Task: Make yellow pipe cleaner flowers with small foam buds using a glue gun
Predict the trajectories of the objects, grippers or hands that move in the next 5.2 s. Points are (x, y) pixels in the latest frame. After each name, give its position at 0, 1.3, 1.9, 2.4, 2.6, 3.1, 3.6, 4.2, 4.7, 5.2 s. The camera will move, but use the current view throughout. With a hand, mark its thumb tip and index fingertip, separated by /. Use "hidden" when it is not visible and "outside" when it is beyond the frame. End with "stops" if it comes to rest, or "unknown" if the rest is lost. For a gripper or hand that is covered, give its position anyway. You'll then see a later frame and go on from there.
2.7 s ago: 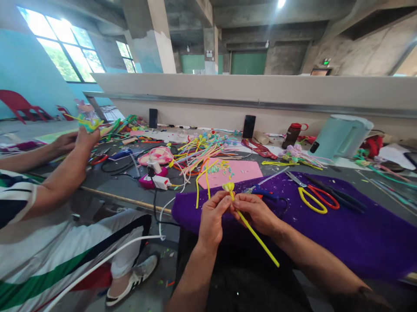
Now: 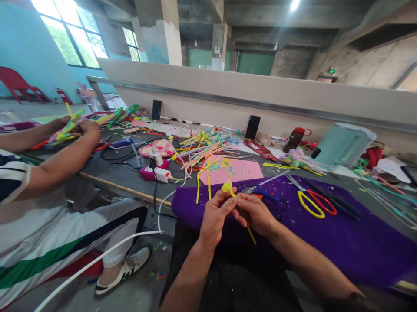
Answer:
yellow pipe cleaner flower: (233, 197) (238, 214) (238, 217) (240, 218) (243, 217) (238, 218) (236, 222) (237, 220) (229, 212) (224, 210)
left hand: (236, 200)/(237, 191) (232, 198)/(233, 197) (230, 197)/(232, 202) (233, 200)/(234, 202) (236, 203)/(236, 198) (231, 201)/(230, 196) (230, 201)/(231, 199) (231, 202)/(232, 198) (225, 197)/(225, 197) (221, 190)/(221, 193)
right hand: (238, 200)/(236, 210) (233, 201)/(229, 212) (233, 203)/(229, 215) (235, 203)/(231, 214) (238, 200)/(236, 213) (234, 207)/(234, 218) (232, 208)/(233, 220) (234, 207)/(233, 219) (235, 221)/(235, 232) (284, 212)/(283, 219)

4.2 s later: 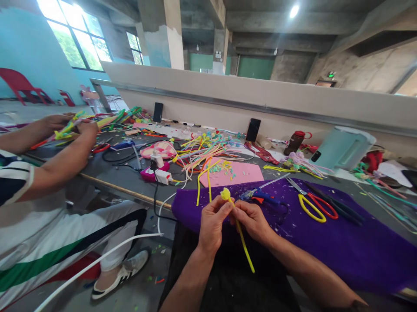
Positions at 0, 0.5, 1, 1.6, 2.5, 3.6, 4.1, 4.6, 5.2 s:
yellow pipe cleaner flower: (237, 224) (229, 215) (224, 213) (228, 223) (231, 226) (230, 234) stops
blue hot glue gun: (260, 194) (260, 194) (260, 194) (255, 194) (264, 189) (268, 211) stops
left hand: (231, 205)/(232, 201) (226, 199)/(226, 200) (221, 193)/(221, 195) (225, 200)/(227, 200) (228, 206)/(229, 205) (229, 207)/(229, 207) stops
right hand: (234, 210)/(234, 222) (235, 224)/(236, 235) (285, 215)/(284, 222) (263, 202)/(267, 199) (267, 208)/(265, 201) (265, 233)/(262, 227) (262, 235)/(260, 225) unknown

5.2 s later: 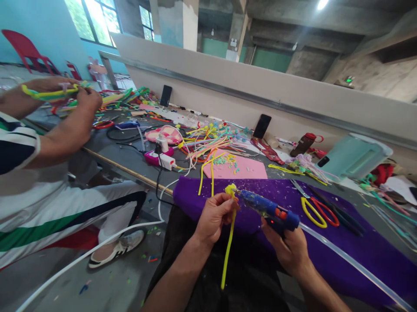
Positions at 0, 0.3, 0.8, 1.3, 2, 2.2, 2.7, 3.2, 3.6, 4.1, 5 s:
blue hot glue gun: (271, 211) (271, 214) (273, 214) (275, 214) (272, 215) (273, 214) (274, 212) (288, 194) (276, 197) stops
right hand: (265, 228)/(264, 222) (266, 231)/(263, 226) (266, 230)/(264, 226) (268, 231)/(266, 227) (267, 232)/(265, 227) (267, 230)/(265, 226) (268, 230)/(265, 224) (284, 203)/(288, 212) (277, 204)/(282, 208) (255, 176)/(252, 176) (240, 167)/(237, 167)

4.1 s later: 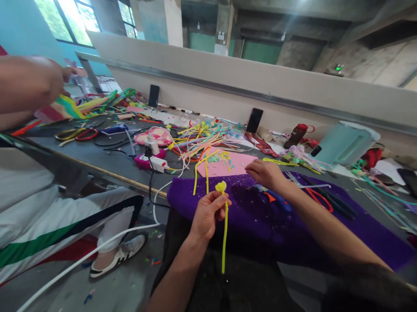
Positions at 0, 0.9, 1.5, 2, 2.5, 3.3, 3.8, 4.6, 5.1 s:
short yellow pipe cleaner snippet: hidden (230, 166) (227, 159) (228, 191) (224, 194) (225, 193) (226, 201) (225, 198) (225, 197)
right hand: (249, 172)/(246, 171) (234, 164)/(231, 164) (233, 164)/(229, 164) (233, 193)/(230, 193) (229, 196)/(228, 196) (229, 196)/(227, 193) (231, 193)/(231, 193) (233, 201)/(227, 201) (229, 196)/(230, 200)

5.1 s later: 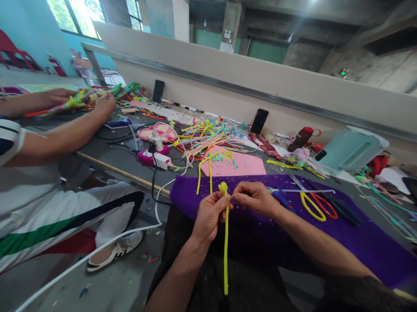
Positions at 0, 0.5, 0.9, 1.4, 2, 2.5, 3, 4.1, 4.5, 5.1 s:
yellow pipe cleaner flower: (227, 227) (229, 229) (229, 231) (225, 231) (219, 229) (217, 229) stops
short yellow pipe cleaner snippet: (231, 198) (231, 199) (233, 199) (233, 200) (233, 199) (231, 201) (245, 194) hidden hidden hidden
left hand: (230, 197)/(228, 200) (231, 197)/(229, 200) (231, 198)/(231, 200) (230, 198)/(230, 199) (231, 198)/(230, 202) (230, 200)/(228, 203) (235, 207)/(237, 215) stops
right hand: (235, 197)/(235, 201) (235, 199)/(234, 201) (237, 200)/(237, 201) (237, 200)/(238, 201) (237, 194)/(235, 199) (238, 204)/(234, 204) (252, 194)/(249, 193) (249, 205)/(245, 204) stops

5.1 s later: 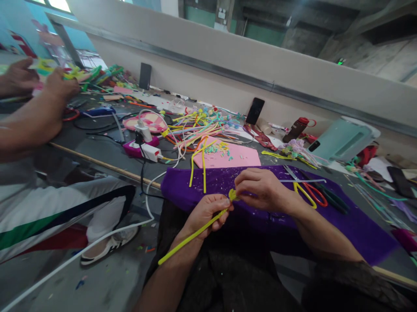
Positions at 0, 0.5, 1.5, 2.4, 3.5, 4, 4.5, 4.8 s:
yellow pipe cleaner flower: (208, 224) (206, 222) (222, 209) (230, 208) (222, 215) stops
left hand: (230, 201)/(231, 210) (226, 198)/(228, 205) (221, 196)/(221, 191) (175, 182)/(170, 173) (226, 206)/(224, 189) (224, 204)/(226, 199) (224, 203)/(226, 197) (224, 203)/(224, 192)
right hand: (240, 196)/(238, 198) (245, 189)/(235, 187) (223, 205)/(222, 205) (227, 200)/(222, 202) (224, 212)/(222, 218) (222, 212)/(226, 219) (223, 212)/(223, 218) (223, 211)/(221, 216)

